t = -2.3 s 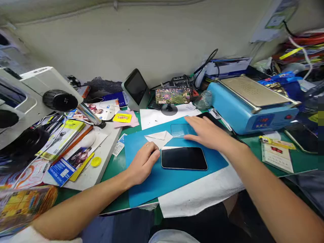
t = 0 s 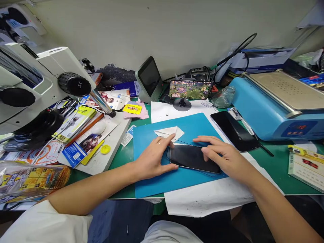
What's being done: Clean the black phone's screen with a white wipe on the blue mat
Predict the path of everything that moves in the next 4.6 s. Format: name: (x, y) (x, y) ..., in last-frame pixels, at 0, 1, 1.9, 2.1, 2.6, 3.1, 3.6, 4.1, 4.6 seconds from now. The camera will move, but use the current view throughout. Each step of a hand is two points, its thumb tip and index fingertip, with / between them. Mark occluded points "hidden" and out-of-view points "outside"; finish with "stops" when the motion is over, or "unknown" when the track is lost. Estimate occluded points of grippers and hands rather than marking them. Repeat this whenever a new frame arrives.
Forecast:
left hand: (177, 166)/(179, 134) (180, 165)/(178, 141) (179, 165)/(177, 142) (180, 165)/(178, 143) (180, 166)/(178, 143) (182, 170)/(180, 142) (183, 168)/(179, 143) stops
right hand: (202, 148)/(207, 161) (208, 168)/(201, 151) (208, 170)/(202, 149) (209, 171)/(222, 135) (206, 170)/(213, 140) (207, 170)/(209, 145) (209, 173)/(208, 149) (193, 181)/(193, 163) (172, 128)/(169, 128)

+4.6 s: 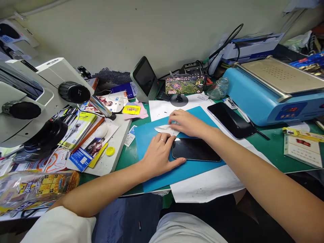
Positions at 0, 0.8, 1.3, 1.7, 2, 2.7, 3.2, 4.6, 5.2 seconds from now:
white wipe: (169, 129) (199, 149) (205, 148) (208, 148) (188, 143) (188, 141) (192, 139) (187, 143) (217, 148)
right hand: (171, 124)/(169, 124) (197, 163)/(193, 153) (214, 162)/(202, 153) (204, 165)/(197, 152) (187, 157)/(179, 149) (191, 153)/(179, 147) (193, 154)/(184, 146) (181, 163)/(177, 147) (209, 164)/(208, 145)

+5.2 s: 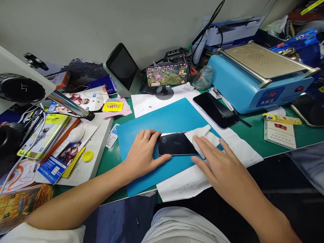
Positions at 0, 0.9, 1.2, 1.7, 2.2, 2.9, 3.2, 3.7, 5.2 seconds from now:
white wipe: (202, 140) (195, 136) (188, 141) (187, 138) (171, 142) (171, 143) (168, 134) (199, 137) (177, 141)
left hand: (170, 154)/(163, 134) (170, 154)/(162, 134) (169, 154)/(162, 134) (169, 154)/(162, 135) (170, 154)/(160, 129) (169, 153)/(161, 128) (164, 153)/(162, 129) (172, 155)/(165, 134) (170, 154)/(164, 134)
right hand: (194, 157)/(193, 138) (179, 156)/(183, 138) (176, 162)/(178, 146) (175, 159)/(178, 143) (160, 173)/(162, 149) (158, 171)/(161, 150) (155, 157)/(152, 144) (193, 153)/(189, 135) (169, 164)/(168, 146)

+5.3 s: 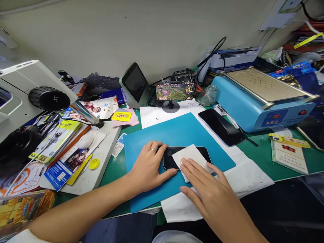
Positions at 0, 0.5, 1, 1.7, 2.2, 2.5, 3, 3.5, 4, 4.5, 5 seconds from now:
clear glass screen protector: (187, 159) (187, 159) (187, 159) (187, 159) (187, 159) (187, 159) (186, 159) (186, 159) (187, 157) (174, 128) (156, 136)
white wipe: (191, 161) (189, 155) (212, 145) (188, 132) stops
left hand: (176, 169)/(170, 147) (176, 169)/(170, 148) (176, 169)/(170, 148) (175, 171)/(166, 136) (175, 169)/(168, 138) (176, 168)/(168, 139) (176, 170)/(168, 140) (177, 172)/(170, 146) (177, 168)/(169, 146) (163, 157)/(156, 150) (179, 176)/(171, 151)
right hand: (184, 185)/(179, 166) (180, 175)/(175, 159) (221, 149)/(210, 144) (169, 152)/(163, 154) (165, 151)/(163, 153) (164, 150)/(163, 150) (162, 148)/(163, 149) (163, 148)/(164, 152) (185, 168)/(180, 154) (180, 126)/(178, 130) (184, 133)/(185, 135)

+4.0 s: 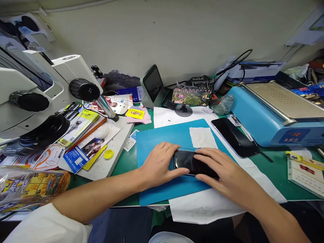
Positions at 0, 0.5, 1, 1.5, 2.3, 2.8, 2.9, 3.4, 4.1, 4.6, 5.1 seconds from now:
clear glass screen protector: (198, 162) (189, 132) (169, 138) stops
white wipe: (203, 138) (203, 138) (201, 137) (209, 164) (214, 168) (199, 167) (186, 159) (191, 171) (184, 158) (184, 157) (183, 155)
left hand: (189, 171)/(181, 148) (178, 157)/(170, 150) (190, 179)/(184, 153) (187, 175)/(183, 152) (187, 174)/(184, 151) (191, 183)/(184, 146) (191, 184)/(183, 142) (192, 198)/(186, 143) (190, 183)/(182, 142) (190, 173)/(181, 142) (186, 167)/(182, 141)
right hand: (197, 172)/(192, 158) (197, 130)/(194, 135) (197, 139)/(197, 140) (219, 175)/(216, 174) (201, 193)/(204, 164) (180, 188)/(187, 164) (174, 184)/(178, 160) (181, 200)/(181, 172) (171, 180)/(172, 157) (169, 179)/(171, 156) (166, 185)/(170, 158)

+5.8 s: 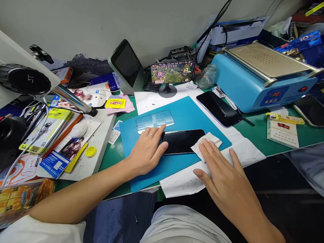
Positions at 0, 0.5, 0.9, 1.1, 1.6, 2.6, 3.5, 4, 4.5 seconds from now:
white wipe: (206, 145) (183, 137) (177, 145) (200, 141) (207, 150) (199, 139) (170, 133) stops
left hand: (167, 142)/(169, 125) (166, 149)/(168, 125) (168, 149)/(169, 125) (169, 148)/(169, 124) (170, 148)/(169, 126) (176, 153)/(172, 132) (161, 136)/(163, 122) stops
right hand: (193, 170)/(199, 143) (161, 158)/(173, 133) (169, 169)/(169, 145) (190, 161)/(190, 140) (196, 173)/(198, 148) (185, 160)/(189, 139) (153, 161)/(159, 138) (154, 159)/(159, 137) (153, 157)/(156, 136)

